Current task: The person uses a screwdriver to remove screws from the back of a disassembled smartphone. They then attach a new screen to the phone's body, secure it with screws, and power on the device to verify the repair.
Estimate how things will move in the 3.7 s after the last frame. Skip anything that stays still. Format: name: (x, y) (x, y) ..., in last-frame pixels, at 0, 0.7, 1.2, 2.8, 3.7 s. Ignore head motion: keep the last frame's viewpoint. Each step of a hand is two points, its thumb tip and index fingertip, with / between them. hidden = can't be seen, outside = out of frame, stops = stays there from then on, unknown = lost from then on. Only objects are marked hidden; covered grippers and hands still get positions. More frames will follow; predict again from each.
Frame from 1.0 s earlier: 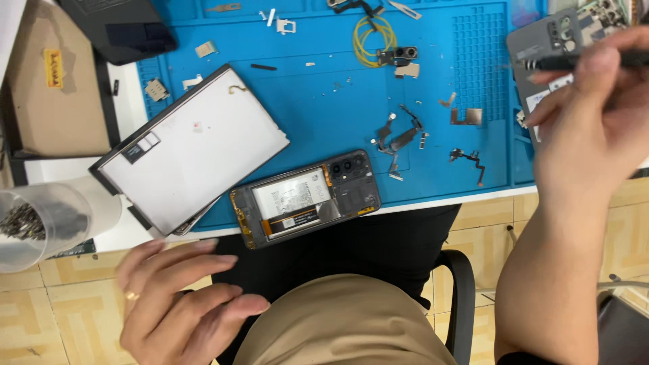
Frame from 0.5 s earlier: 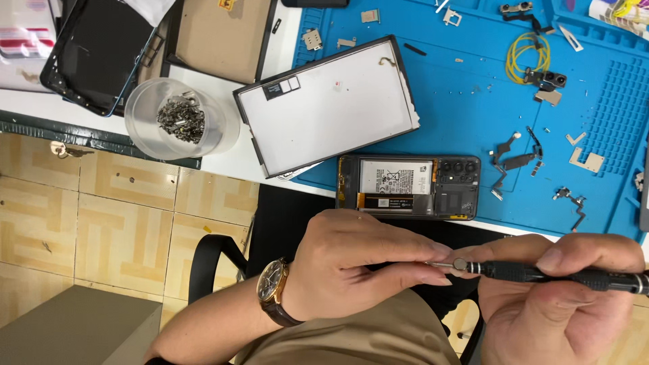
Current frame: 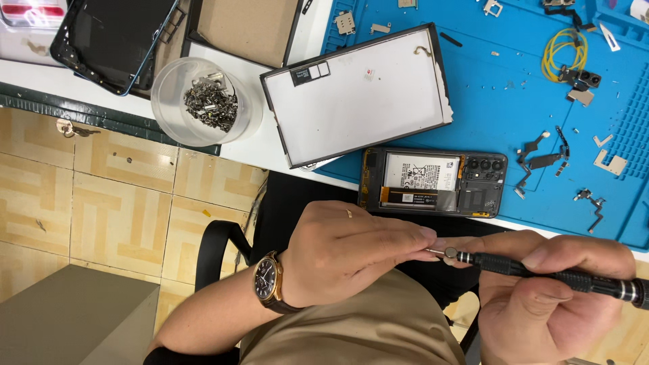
black precision screwdriver: (548, 273) (465, 171) (422, 147) hidden outside
left hand: (428, 262)/(427, 244) (363, 209)/(344, 173) (397, 230)/(371, 159) (407, 220)/(368, 167) (394, 228)/(367, 160)
right hand: (551, 282)/(546, 257) (448, 173)/(457, 160) (416, 161)/(411, 134) (453, 138)/(442, 122) outside

